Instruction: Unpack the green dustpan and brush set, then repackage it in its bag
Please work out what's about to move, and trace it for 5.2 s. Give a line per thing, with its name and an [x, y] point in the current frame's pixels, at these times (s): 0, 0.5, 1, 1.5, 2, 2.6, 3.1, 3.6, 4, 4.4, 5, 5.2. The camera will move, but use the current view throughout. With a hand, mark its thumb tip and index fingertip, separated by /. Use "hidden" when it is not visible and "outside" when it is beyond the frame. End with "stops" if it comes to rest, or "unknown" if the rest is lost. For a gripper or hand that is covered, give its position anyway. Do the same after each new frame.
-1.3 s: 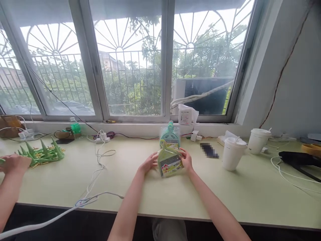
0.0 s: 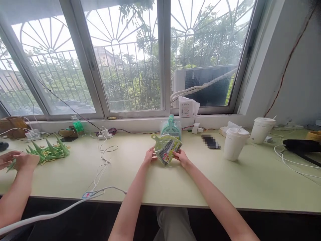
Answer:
light green dustpan: [166, 148] [164, 154] [175, 150] [168, 149] [168, 158] [168, 160] [165, 159] [162, 157] [162, 157] [162, 156] [178, 164] [180, 162]
small green hand brush: [166, 148] [165, 155] [176, 150] [170, 149] [169, 158] [167, 162] [191, 147] [188, 160] [189, 160] [189, 161] [180, 163] [182, 162]
clear plastic bag: [165, 147] [157, 152] [143, 154] [132, 152] stops
colorful paper label card: [172, 151] [172, 155] [185, 147] [180, 145] [196, 148] stops
left hand: [154, 147]/[156, 146] [149, 144]/[145, 141] [132, 150]/[130, 148] [163, 148]/[164, 148] [161, 147]/[163, 151] [164, 150]/[164, 154] [159, 149]/[159, 153] [150, 148]/[153, 146] [152, 148]/[154, 147] [152, 148]/[153, 147] [170, 157]/[168, 163] [166, 158]/[167, 153]
right hand: [171, 151]/[173, 149] [171, 153]/[171, 149] [183, 147]/[188, 145] [180, 145]/[182, 144] [201, 145]/[204, 141] [168, 153]/[169, 154] [192, 138]/[187, 140] [188, 146]/[187, 148] [185, 154]/[187, 153] [183, 155]/[186, 153] [175, 155]/[176, 155] [174, 157]/[175, 156]

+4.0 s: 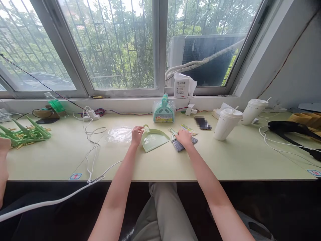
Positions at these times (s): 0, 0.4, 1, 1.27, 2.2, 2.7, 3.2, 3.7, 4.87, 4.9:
light green dustpan: [153, 139] [153, 138] [169, 145] [171, 143] [171, 143] [169, 141] [154, 127] [148, 128] [151, 127] [151, 127]
small green hand brush: [180, 141] [180, 142] [171, 144] [173, 143] [173, 143] [171, 142] [156, 128] [150, 129] [154, 128] [154, 128]
colorful paper label card: [189, 129] [189, 129] [189, 129] [189, 129] [189, 129] [189, 129] [185, 128] [161, 140] [165, 124] [164, 124]
left hand: [143, 131]/[145, 129] [143, 130]/[144, 129] [161, 139]/[160, 144] [158, 140]/[158, 135] [154, 139]/[160, 139] [158, 136]/[161, 130] [153, 131]/[149, 127] [145, 130]/[145, 129] [153, 132]/[148, 126] [154, 132]/[149, 127]
right hand: [177, 135]/[178, 135] [175, 137]/[178, 135] [166, 137]/[167, 136] [166, 138]/[167, 137] [165, 140]/[167, 139] [164, 136]/[165, 135] [184, 130]/[185, 126] [161, 143]/[157, 140] [165, 129]/[165, 130] [164, 130]/[164, 130]

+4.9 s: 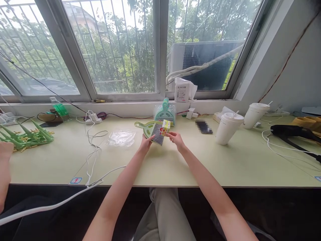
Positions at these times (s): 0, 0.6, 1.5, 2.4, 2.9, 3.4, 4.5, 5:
light green dustpan: [152, 131] [156, 131] [159, 131] [158, 131] [159, 131] [167, 130] [161, 138] [159, 139]
small green hand brush: [154, 132] [157, 131] [160, 131] [159, 131] [160, 131] [168, 130] [162, 138] [159, 139]
clear plastic bag: [121, 139] [121, 139] [121, 139] [121, 139] [121, 139] [125, 138] [133, 138] [142, 138]
colorful paper label card: [165, 128] [163, 131] [165, 133] [164, 134] [165, 134] [172, 133] [167, 138] [162, 139]
left hand: [155, 135]/[150, 130] [158, 139]/[153, 130] [158, 135]/[155, 128] [160, 138]/[154, 128] [161, 139]/[159, 131] [136, 139]/[137, 134] [140, 135]/[141, 137] [150, 134]/[151, 135]
right hand: [165, 133]/[165, 134] [162, 137]/[163, 140] [168, 133]/[171, 137] [167, 133]/[167, 131] [165, 134]/[166, 133] [173, 133]/[173, 132] [169, 139]/[169, 137] [164, 139]/[164, 137]

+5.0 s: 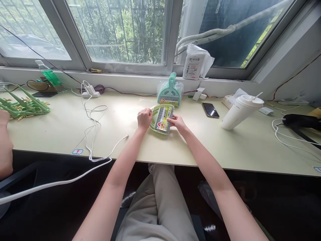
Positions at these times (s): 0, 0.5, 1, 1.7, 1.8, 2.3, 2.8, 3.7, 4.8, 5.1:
light green dustpan: [160, 118] [164, 115] [165, 113] [162, 109] [164, 109] [169, 104] [167, 104] [157, 105] stops
small green hand brush: [161, 118] [165, 115] [166, 112] [163, 109] [164, 109] [169, 104] [167, 104] [158, 106] stops
clear plastic bag: [143, 116] [143, 113] [145, 111] [158, 103] [162, 104] [168, 103] [167, 104] [158, 106] stops
colorful paper label card: [165, 118] [169, 116] [170, 114] [168, 112] [169, 112] [174, 110] [172, 109] [161, 111] stops
right hand: [166, 119]/[166, 117] [170, 116]/[171, 114] [171, 114]/[172, 112] [169, 113]/[170, 112] [169, 113]/[171, 112] [174, 111]/[175, 110] [172, 111]/[174, 109] [182, 112]/[177, 106] [170, 117]/[167, 111] [167, 119]/[164, 115]

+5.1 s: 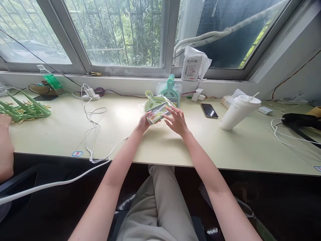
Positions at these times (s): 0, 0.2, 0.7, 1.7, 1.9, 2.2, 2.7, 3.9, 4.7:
light green dustpan: [157, 108] [158, 108] [158, 108] [156, 107] [155, 106] [156, 107] [155, 109] [156, 114] [161, 116]
small green hand brush: [157, 109] [159, 109] [158, 108] [157, 108] [156, 107] [157, 107] [155, 109] [156, 114] [161, 116]
clear plastic bag: [157, 109] [158, 109] [158, 109] [156, 108] [155, 108] [156, 108] [155, 110] [156, 114] [161, 116]
colorful paper label card: [160, 114] [161, 114] [161, 113] [159, 112] [159, 111] [160, 112] [158, 114] hidden [163, 121]
left hand: [152, 111]/[156, 111] [153, 113]/[157, 112] [153, 113]/[156, 112] [151, 114]/[153, 112] [150, 113]/[152, 111] [149, 114]/[152, 111] [149, 114]/[152, 112] [147, 117]/[150, 113] [155, 125]/[156, 123]
right hand: [166, 120]/[163, 116] [166, 120]/[164, 116] [165, 120]/[163, 115] [170, 118]/[166, 112] [175, 117]/[169, 113] [178, 115]/[171, 112] [175, 115]/[174, 111] [172, 117]/[170, 117] [174, 113]/[175, 116]

